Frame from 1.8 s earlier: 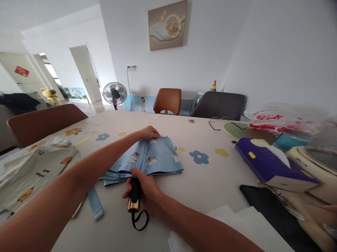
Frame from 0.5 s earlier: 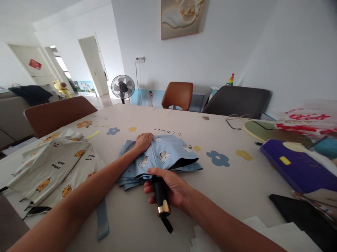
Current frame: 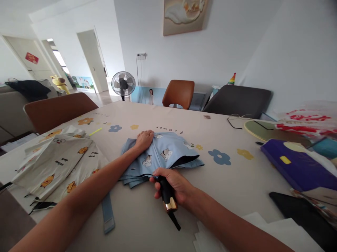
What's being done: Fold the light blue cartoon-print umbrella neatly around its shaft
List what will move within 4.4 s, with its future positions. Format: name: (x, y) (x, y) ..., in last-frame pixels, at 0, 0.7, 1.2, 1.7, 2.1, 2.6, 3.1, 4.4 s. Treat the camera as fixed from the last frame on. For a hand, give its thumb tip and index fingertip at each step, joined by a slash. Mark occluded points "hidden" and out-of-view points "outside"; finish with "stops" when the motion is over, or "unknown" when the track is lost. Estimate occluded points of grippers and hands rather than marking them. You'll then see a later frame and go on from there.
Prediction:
left hand: (151, 133)/(154, 134) (159, 135)/(161, 131) (184, 146)/(191, 151) (140, 128)/(147, 130) (118, 163)/(123, 163) (113, 167)/(121, 167) (110, 164)/(113, 165) (129, 136)/(126, 140)
right hand: (154, 174)/(154, 176) (151, 174)/(156, 180) (152, 173)/(156, 179) (151, 174)/(157, 177) (150, 172)/(156, 175) (159, 155)/(158, 171) (152, 165)/(157, 172) (151, 170)/(157, 177)

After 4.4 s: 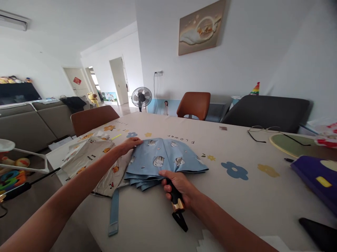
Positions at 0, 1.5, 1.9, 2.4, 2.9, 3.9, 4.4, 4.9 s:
left hand: (143, 141)/(141, 145) (149, 152)/(147, 146) (145, 151)/(142, 146) (185, 148)/(193, 147) (194, 141)/(198, 145) (134, 156)/(135, 158) (132, 173)/(133, 171) (157, 184)/(161, 184)

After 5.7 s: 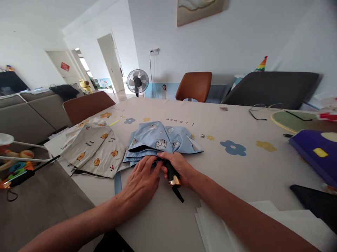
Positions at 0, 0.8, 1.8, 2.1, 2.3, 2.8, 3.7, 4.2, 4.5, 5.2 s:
light blue cartoon-print umbrella: (165, 143) (164, 143) (160, 144) (161, 144) (158, 143) (154, 142) (171, 135) (171, 136) (171, 138) (163, 137)
left hand: (154, 175)/(162, 164) (157, 172)/(161, 170) (155, 152)/(157, 152) (151, 156)/(152, 160) (151, 156)/(151, 160) (153, 160)/(152, 164) (176, 115)/(175, 117) (170, 118)/(172, 119) (169, 120)/(172, 120) (171, 113)/(174, 112)
right hand: (158, 153)/(161, 160) (159, 152)/(160, 160) (163, 143)/(161, 160) (164, 144)/(161, 162) (159, 147)/(159, 159) (157, 153)/(156, 159) (164, 143)/(164, 153) (164, 141)/(167, 148) (163, 142)/(166, 149) (161, 147)/(164, 152)

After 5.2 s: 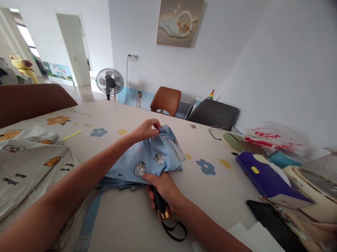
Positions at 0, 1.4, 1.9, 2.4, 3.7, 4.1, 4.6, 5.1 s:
left hand: (156, 132)/(159, 131) (140, 116)/(139, 117) (155, 150)/(158, 147) (141, 137)/(143, 142) (102, 153)/(105, 153) (119, 166)/(127, 151) (127, 165)/(126, 170) (124, 172)/(125, 176)
right hand: (144, 175)/(148, 182) (145, 173)/(150, 181) (145, 173)/(148, 180) (147, 174)/(152, 181) (143, 175)/(150, 184) (143, 177)/(149, 185) (147, 166)/(150, 178) (144, 171)/(146, 176)

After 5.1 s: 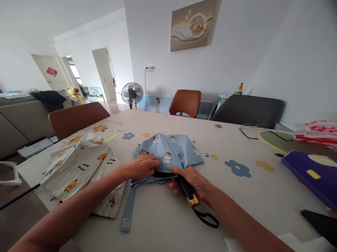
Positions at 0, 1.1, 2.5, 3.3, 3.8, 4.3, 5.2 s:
light blue cartoon-print umbrella: (168, 156) (166, 160) (168, 162) (178, 159) (180, 158) (179, 157) (172, 157)
left hand: (153, 168)/(153, 171) (139, 145)/(135, 147) (173, 166)/(173, 161) (165, 156)/(161, 155) (197, 143)/(198, 143) (191, 125)/(193, 123) (173, 127)/(170, 127)
right hand: (170, 168)/(172, 173) (168, 174)/(174, 179) (168, 179)/(172, 185) unknown

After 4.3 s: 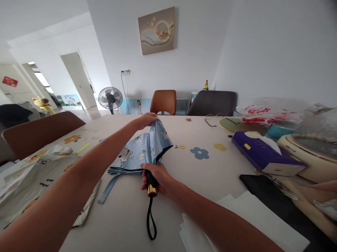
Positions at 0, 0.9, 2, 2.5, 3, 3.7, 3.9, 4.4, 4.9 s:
light blue cartoon-print umbrella: (147, 152) (141, 153) (143, 154) (142, 154) (140, 154) (139, 155) (139, 155) (136, 155) (141, 150)
left hand: (157, 121)/(158, 120) (142, 126)/(139, 126) (117, 151)/(125, 145) (112, 157)/(117, 156) (120, 164)/(127, 153) (140, 167)/(145, 156) (140, 168)/(144, 156) (140, 169)/(145, 160) (124, 155)/(127, 145)
right hand: (142, 165)/(145, 169) (141, 168)/(144, 171) (141, 168)/(144, 171) (142, 167)/(147, 170) (140, 169)/(145, 171) (140, 161)/(141, 167) (140, 161)/(139, 166) (137, 169)/(140, 173) (145, 166)/(149, 170)

